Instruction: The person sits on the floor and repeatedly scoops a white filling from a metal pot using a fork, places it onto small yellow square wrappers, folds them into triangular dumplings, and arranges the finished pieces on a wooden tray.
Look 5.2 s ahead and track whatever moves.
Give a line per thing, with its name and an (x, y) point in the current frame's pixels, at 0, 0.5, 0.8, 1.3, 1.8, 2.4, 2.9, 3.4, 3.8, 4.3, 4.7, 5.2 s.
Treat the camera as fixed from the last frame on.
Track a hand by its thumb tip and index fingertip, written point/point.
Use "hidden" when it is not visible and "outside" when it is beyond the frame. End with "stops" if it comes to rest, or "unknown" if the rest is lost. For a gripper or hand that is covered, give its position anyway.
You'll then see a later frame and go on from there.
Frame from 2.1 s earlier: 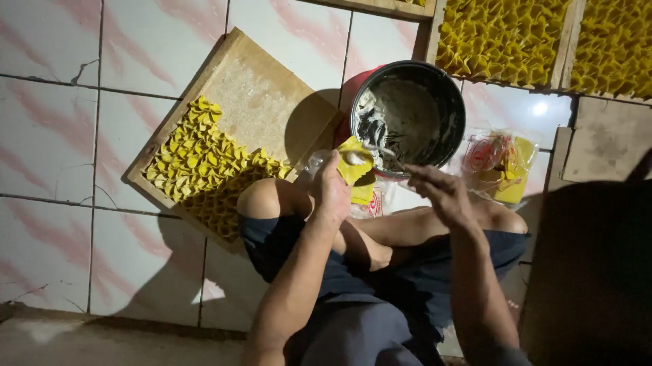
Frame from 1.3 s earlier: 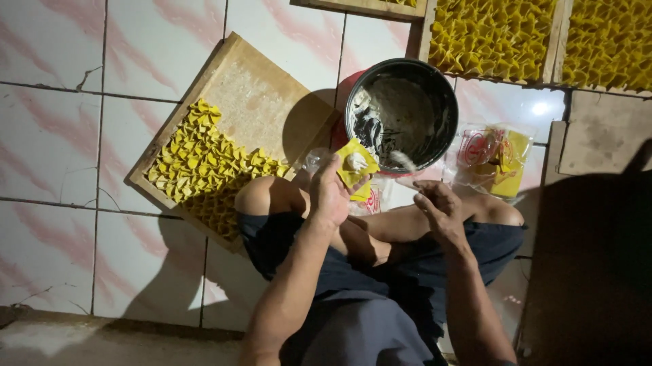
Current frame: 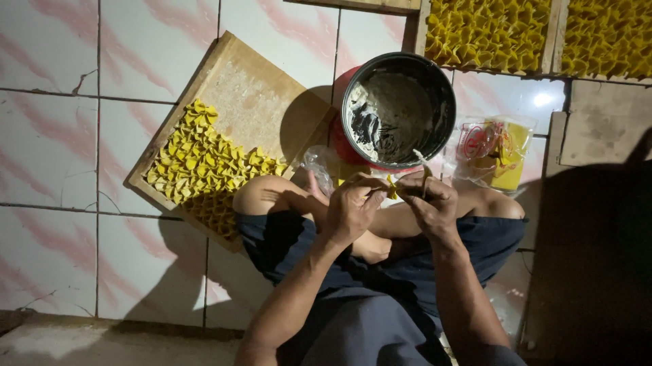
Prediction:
metal fork: (425, 173) (430, 165) (427, 164) (422, 164) (415, 158) (404, 158) (415, 150) (398, 135) (406, 132) (409, 131) (418, 134) (427, 144)
yellow dumpling wrapper: (391, 188) (390, 196) (389, 195) (386, 198) (382, 194) (376, 184) (335, 165) (212, 125) (225, 121) hidden hidden hidden
left hand: (383, 189)/(388, 185) (385, 197)/(387, 194) (382, 196)/(388, 192) (379, 197)/(384, 193) (374, 196)/(379, 174) (372, 190)/(369, 180) (334, 171)/(333, 168) (210, 128)/(213, 123) (224, 124)/(228, 123) (218, 125)/(220, 126) (209, 111)/(208, 100) (357, 182)/(361, 183)
right hand: (393, 193)/(397, 182) (391, 196)/(404, 180) (392, 194)/(404, 177) (389, 197)/(402, 178) (391, 193)/(401, 172) (387, 189)/(392, 174) (398, 180)/(403, 169) (384, 161)/(390, 156) (391, 156)/(396, 148) (395, 157)/(400, 151) (401, 159)/(406, 153) (409, 169)/(414, 161)

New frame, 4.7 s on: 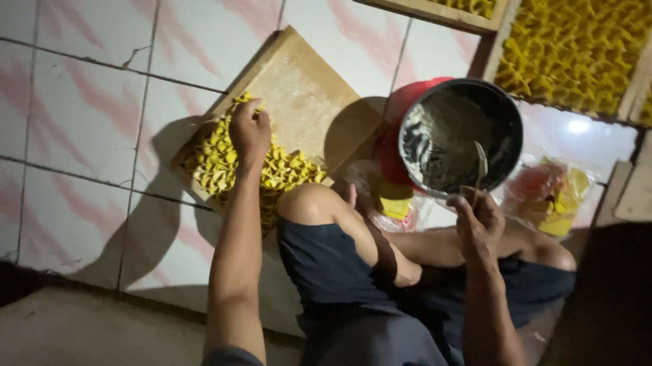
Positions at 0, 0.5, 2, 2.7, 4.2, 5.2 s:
metal fork: (481, 173) (490, 187) (460, 208) (452, 206) (457, 211) (463, 204)
left hand: (263, 113)/(263, 102) (398, 205)/(402, 205) (433, 239)/(426, 230) (442, 248)/(448, 245) (413, 225)/(407, 211) (437, 241)/(433, 228)
right hand: (456, 196)/(463, 190) (465, 210)/(471, 201) (442, 236)/(443, 236) (444, 234)/(444, 244) (439, 240)/(441, 236) (452, 235)/(449, 231)

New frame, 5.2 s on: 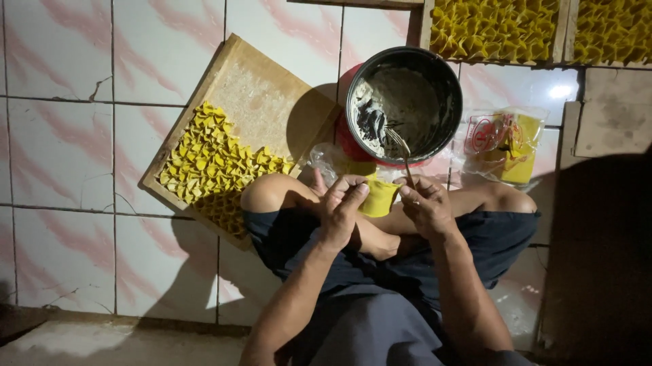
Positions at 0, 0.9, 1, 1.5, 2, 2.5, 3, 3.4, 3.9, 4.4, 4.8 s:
metal fork: (405, 157) (415, 146) (415, 148) (412, 160) (416, 160) (419, 147) (421, 148) (412, 157) (414, 153) stops
yellow dumpling wrapper: (378, 197) (397, 189) (395, 183) (388, 199) (383, 198) (386, 189) (385, 193) (382, 186) (386, 189) (382, 188) (369, 177)
left hand: (370, 185)/(369, 176) (398, 205)/(398, 189) (389, 197)/(390, 187) (375, 191)/(377, 187) (373, 189)/(375, 182) (388, 199)/(381, 188) (379, 192)/(381, 193) (390, 193)/(385, 192) (372, 186)/(369, 191) (394, 195)/(377, 183) (383, 187)/(366, 178)
right hand: (401, 188)/(399, 185) (408, 176)/(408, 186) (407, 179)/(406, 184) (402, 194)/(403, 187) (400, 197)/(404, 193) (392, 190)/(401, 183) (382, 184)/(396, 178) (382, 198)/(394, 182) (398, 190)/(402, 177) (402, 186)/(402, 178) (398, 195)/(405, 182)

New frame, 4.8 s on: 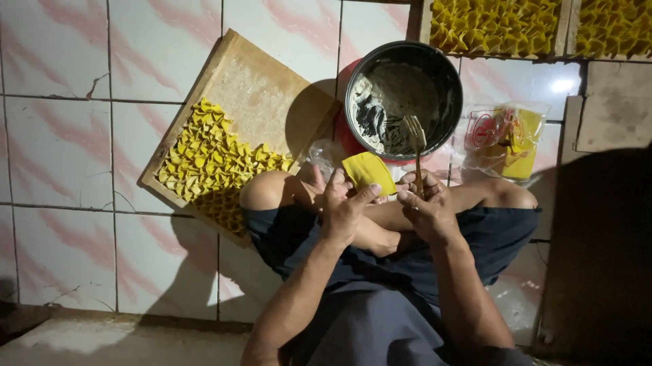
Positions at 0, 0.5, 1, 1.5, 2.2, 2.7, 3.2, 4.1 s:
metal fork: (418, 148) (417, 149) (420, 148) (419, 147) (410, 152) (409, 151) (407, 153) (399, 157)
yellow dumpling wrapper: (369, 175) (389, 198) (389, 184) (385, 183) (387, 194) (388, 194) (384, 189) (380, 176)
left hand: (384, 184)/(366, 175) (383, 191)/(362, 168) (383, 194)/(391, 186) (386, 196)/(392, 190) (382, 195)/(384, 196) (380, 192)/(381, 193) (384, 191)/(386, 192) (382, 191)/(385, 189)

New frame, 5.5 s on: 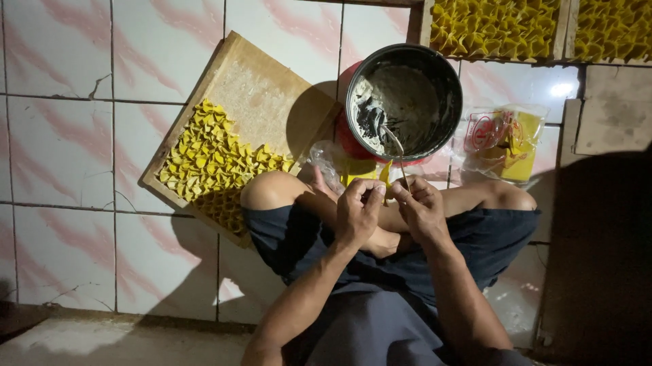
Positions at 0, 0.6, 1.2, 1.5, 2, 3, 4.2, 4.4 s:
metal fork: (399, 157) (417, 153) (403, 162) (407, 160) (412, 158) (395, 96) (385, 153) (378, 146)
yellow dumpling wrapper: (385, 177) (387, 187) (380, 186) (385, 194) (390, 191) (357, 172) (354, 138) (367, 136)
left hand: (380, 186)/(382, 184) (385, 179)/(379, 182) (382, 184)/(377, 184) (383, 191)/(379, 185) (385, 196)/(383, 183) (348, 168)/(349, 168) (338, 131)/(344, 132) (343, 124)/(352, 126)
right hand: (396, 185)/(394, 192) (405, 184)/(405, 188) (388, 191)/(392, 187) (393, 189)/(400, 184) (396, 189)/(402, 185) (395, 113)/(398, 109) (404, 156)/(397, 141) (394, 172)/(394, 157)

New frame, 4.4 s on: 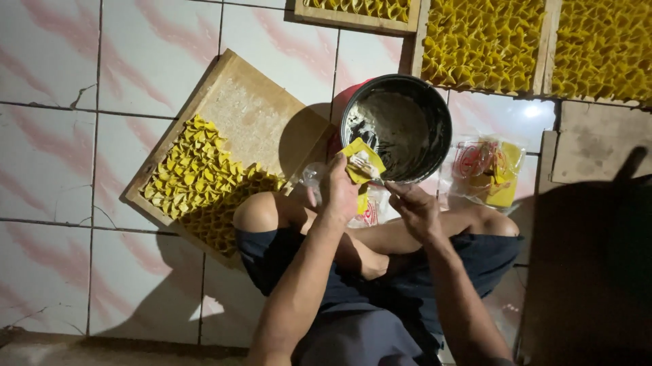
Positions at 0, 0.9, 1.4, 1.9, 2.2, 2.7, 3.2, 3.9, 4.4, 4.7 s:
metal fork: (373, 173) (390, 143) (386, 154) (381, 168) (368, 185) (415, 180) (422, 192) (439, 200) stops
yellow dumpling wrapper: (362, 163) (339, 170) (335, 171) (344, 167) (350, 175) (350, 180) (377, 209) (396, 206) (394, 216) (390, 221)
left hand: (339, 150)/(347, 152) (322, 161)/(328, 160) (318, 160)/(325, 160) (322, 160)/(332, 157) (318, 166)/(331, 162) (330, 168)/(340, 166) (376, 195)/(378, 195) (391, 212)/(388, 210) (390, 220)/(385, 214) (386, 223)/(382, 219)
right hand: (388, 199)/(388, 185) (399, 155)/(396, 146) (388, 148)/(394, 148) (408, 183)/(393, 169) (385, 211)/(383, 200) (411, 203)/(412, 191) (386, 210)/(389, 205) (403, 213)/(407, 204) (396, 219)/(404, 207) (387, 224)/(398, 208)

